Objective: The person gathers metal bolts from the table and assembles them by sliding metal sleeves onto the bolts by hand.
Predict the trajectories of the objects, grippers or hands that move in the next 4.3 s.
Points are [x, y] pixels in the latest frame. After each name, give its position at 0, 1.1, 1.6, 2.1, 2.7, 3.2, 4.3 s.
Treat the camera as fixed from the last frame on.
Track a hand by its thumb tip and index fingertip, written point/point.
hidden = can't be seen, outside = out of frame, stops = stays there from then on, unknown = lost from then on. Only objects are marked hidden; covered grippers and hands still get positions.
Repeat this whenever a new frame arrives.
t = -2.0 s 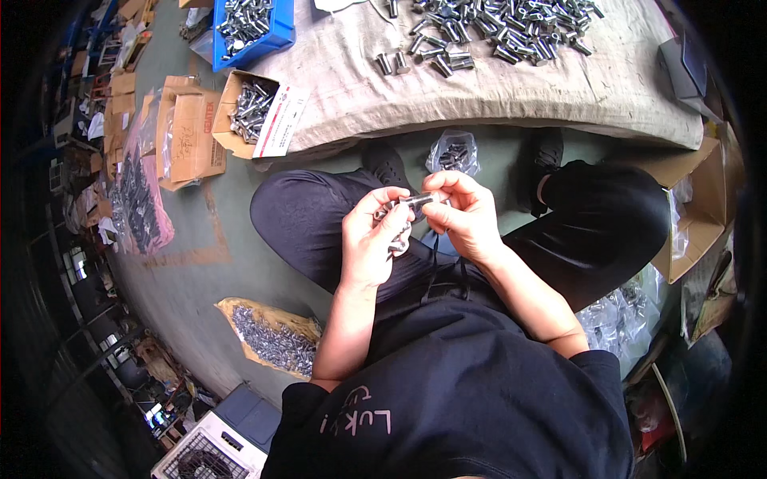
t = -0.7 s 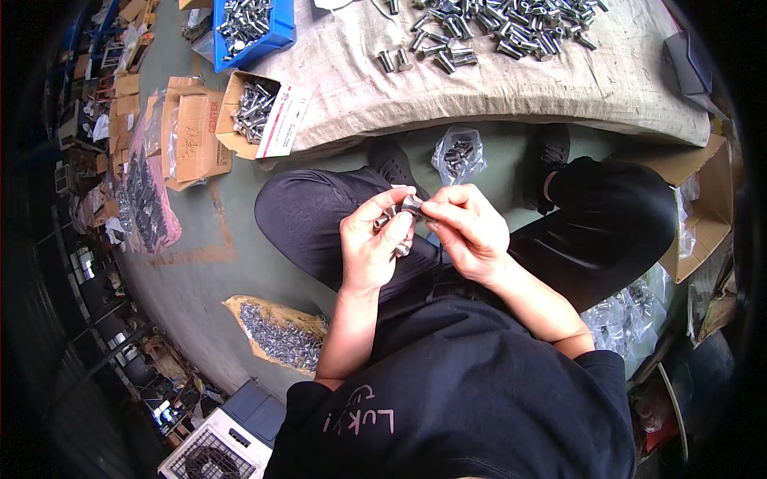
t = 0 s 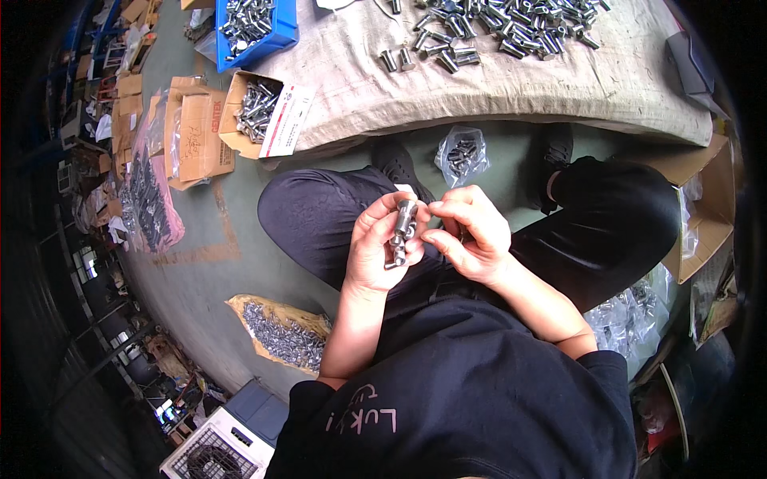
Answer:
handful of metal sleeves: [399, 247] [405, 244] [410, 246] [368, 203] [329, 112] [432, 208] [411, 233]
flanged metal sleeve: [405, 214] [420, 208] [426, 214] [369, 166] hidden hidden hidden
left hand: [390, 212]/[406, 192] [388, 204]/[406, 190] [404, 211]/[417, 194] [349, 167]/[365, 156] [309, 78]/[327, 78] [421, 159]/[435, 155] [407, 191]/[425, 173]
right hand: [425, 233]/[434, 205] [432, 216]/[438, 205] [432, 223]/[441, 209] [446, 194]/[455, 174] [456, 180]/[457, 167] [434, 189]/[441, 181] [459, 190]/[454, 177]

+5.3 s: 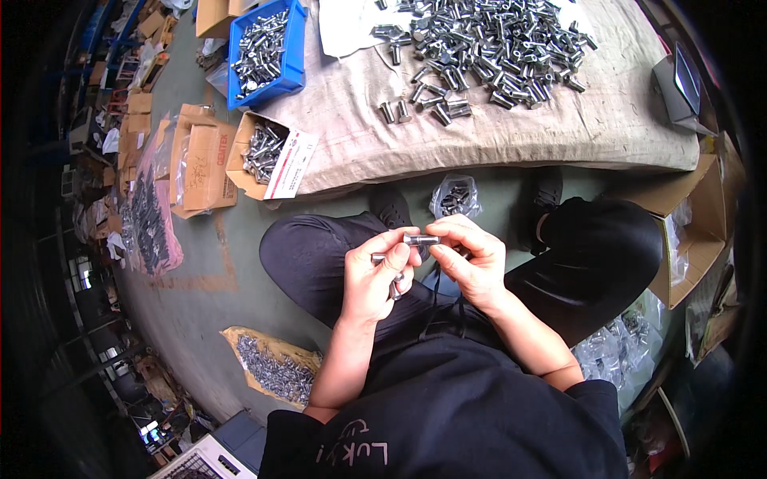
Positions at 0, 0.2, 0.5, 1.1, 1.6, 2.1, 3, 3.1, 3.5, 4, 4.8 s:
handful of metal sleeves: [389, 274] [392, 277] [398, 276] [404, 283] [396, 281] [388, 280] [395, 276] [394, 277] [396, 286] [409, 292] [391, 297]
flanged metal sleeve: [422, 239] [425, 239] [448, 253] [448, 251] [455, 249] [462, 247] [454, 264] [452, 267] [466, 249] hidden hidden
flanged metal sleeve: hidden hidden hidden [399, 256] [413, 248] [416, 238] [426, 238] [424, 241] [424, 242] hidden hidden
left hand: [403, 244]/[414, 230] [408, 251]/[412, 225] [388, 235]/[407, 212] [413, 245]/[412, 215] [416, 251]/[415, 213] [402, 247]/[404, 227] [409, 250]/[412, 230] [412, 253]/[412, 233] [410, 254]/[411, 228] [397, 243]/[404, 215] [404, 257]/[399, 229]
right hand: [434, 250]/[431, 228] [435, 250]/[431, 227] [453, 229]/[446, 230] [417, 256]/[411, 255] [419, 250]/[420, 239] [435, 243]/[427, 231] [443, 233]/[431, 228] [442, 236]/[431, 229] [442, 247]/[435, 235] [415, 259]/[409, 253] [425, 257]/[423, 237]

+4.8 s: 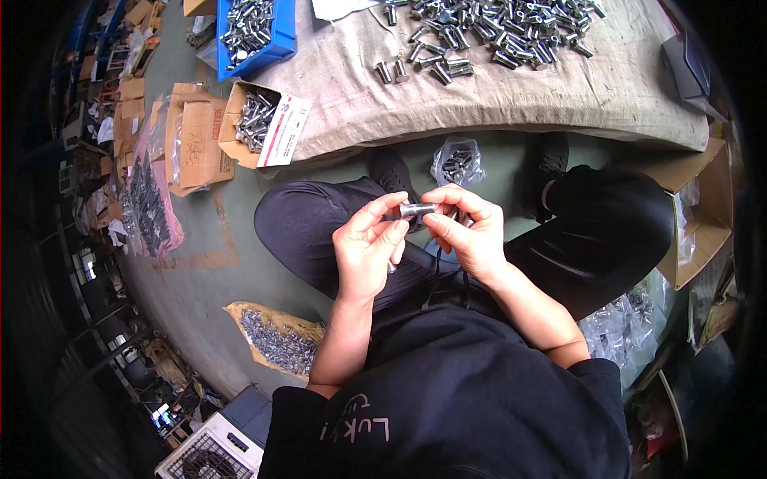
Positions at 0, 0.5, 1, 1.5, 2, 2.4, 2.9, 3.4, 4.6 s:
flanged metal sleeve: hidden hidden hidden hidden [410, 225] [417, 216] [420, 214] hidden hidden
flanged metal sleeve: hidden hidden hidden hidden hidden hidden hidden [394, 234] [423, 214]
left hand: [403, 220]/[398, 191] [402, 222]/[399, 196] [405, 226]/[398, 199] [360, 198]/[377, 183] [361, 199]/[376, 179] [398, 221]/[400, 207] [402, 228]/[399, 204] [364, 243]/[377, 178] [413, 226]/[401, 201]
right hand: [426, 220]/[424, 200] [427, 221]/[425, 200] [429, 219]/[425, 197] [435, 208]/[430, 198] [416, 231]/[413, 218] [419, 228]/[420, 207] [430, 219]/[423, 205] [401, 251]/[405, 230] [431, 204]/[424, 213]

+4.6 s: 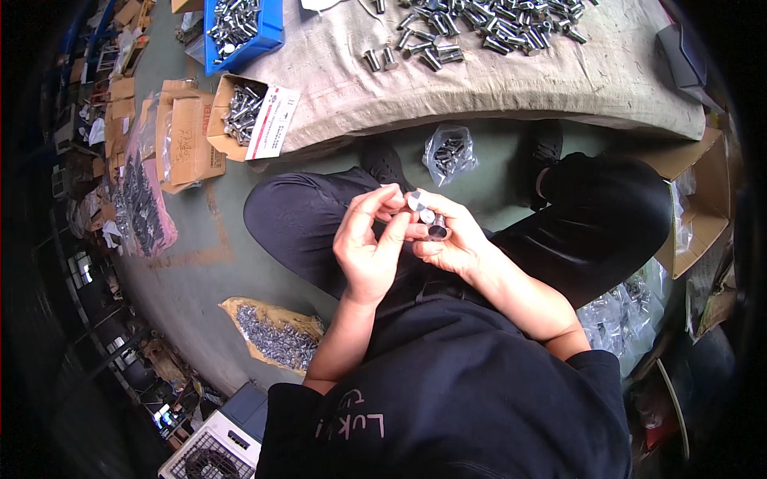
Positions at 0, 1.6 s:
left hand: [405, 214]/[392, 188] [439, 157]/[424, 153]
right hand: [423, 191]/[416, 201] [470, 137]/[468, 144]

